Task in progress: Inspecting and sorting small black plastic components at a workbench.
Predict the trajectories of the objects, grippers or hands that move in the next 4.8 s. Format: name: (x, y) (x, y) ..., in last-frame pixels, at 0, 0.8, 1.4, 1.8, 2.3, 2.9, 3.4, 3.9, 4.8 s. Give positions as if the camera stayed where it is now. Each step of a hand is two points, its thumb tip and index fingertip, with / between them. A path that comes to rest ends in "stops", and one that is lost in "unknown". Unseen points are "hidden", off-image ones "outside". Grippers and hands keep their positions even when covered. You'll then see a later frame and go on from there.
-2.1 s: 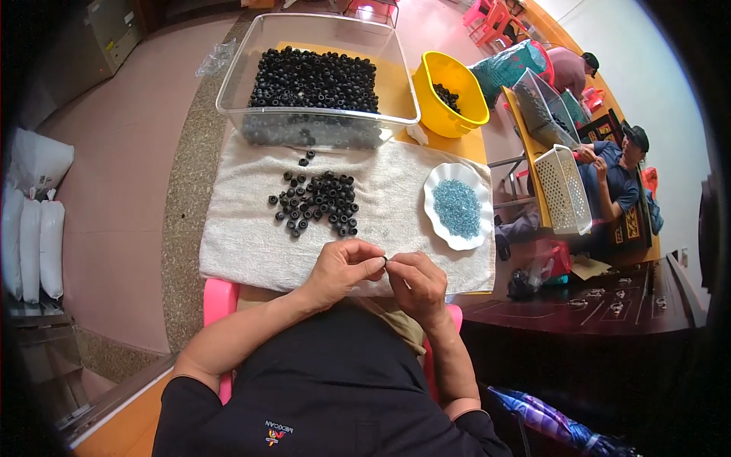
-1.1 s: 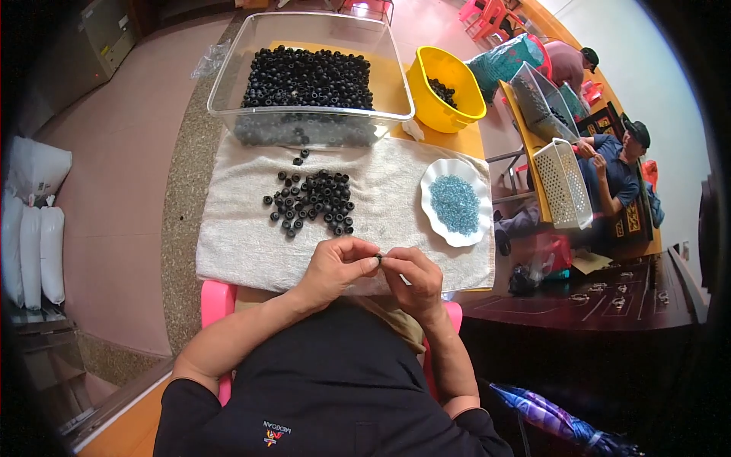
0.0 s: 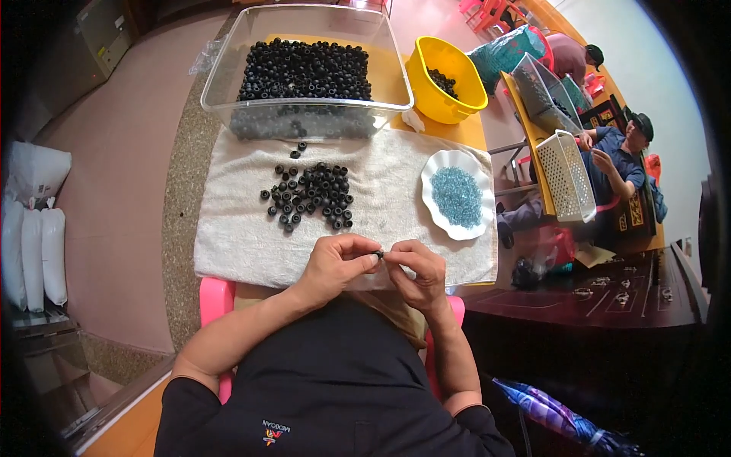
right hand: (393, 262)/(390, 256) (401, 214)/(404, 210) (384, 270)/(383, 251) (380, 266)/(382, 257) (447, 238)/(455, 220) (445, 235)/(451, 222) (445, 237)/(451, 227) (446, 239)/(453, 225) (450, 238)/(452, 233)

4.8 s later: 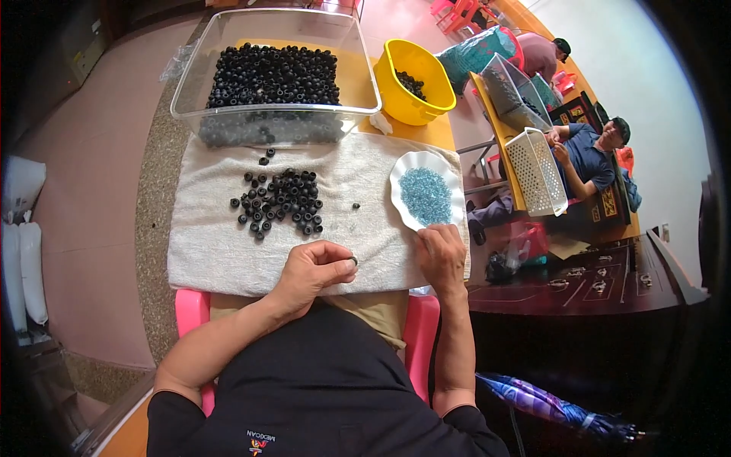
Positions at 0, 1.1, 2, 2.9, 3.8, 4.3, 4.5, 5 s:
right hand: (421, 238)/(423, 233) (364, 262)/(360, 265) (371, 223)/(369, 213) (361, 248)/(359, 240) (364, 261)/(362, 257) (363, 268)/(363, 267) (361, 270)/(360, 267) (363, 262)/(361, 252)

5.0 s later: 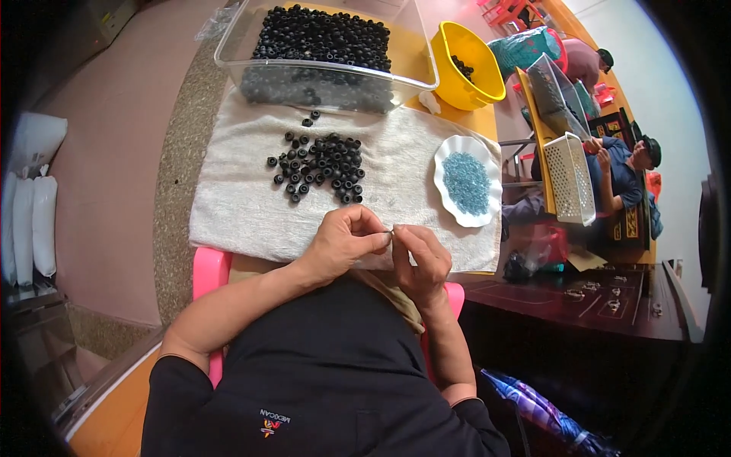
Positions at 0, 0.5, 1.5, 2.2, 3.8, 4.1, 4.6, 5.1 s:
black plastic ring: hidden hidden hidden hidden (383, 178) (386, 218) (391, 226) hidden
left hand: (386, 238)/(382, 234) (384, 235)/(380, 231) (383, 228)/(379, 227) (384, 232)/(380, 231) (384, 224)/(382, 222) (379, 219)/(382, 215) (383, 227)/(386, 221) (390, 243)/(386, 229)
right hand: (398, 239)/(400, 228) (387, 240)/(398, 226) (396, 229)/(399, 217) (470, 105)/(472, 106) (389, 180)/(385, 173) (390, 221)/(384, 214) (389, 239)/(392, 223) (386, 248)/(393, 232)

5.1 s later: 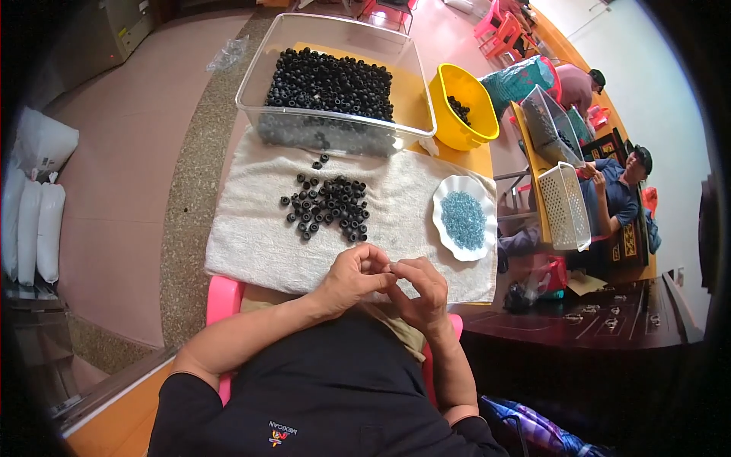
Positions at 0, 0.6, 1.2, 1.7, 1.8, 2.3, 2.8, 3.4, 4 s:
right hand: (389, 282)/(395, 267) (391, 290)/(394, 278) (388, 284)/(395, 273) (404, 249)/(399, 238) (406, 251)/(399, 240) (413, 250)/(413, 242) (400, 271)/(400, 266) (396, 278)/(392, 272) (401, 238)/(397, 229)

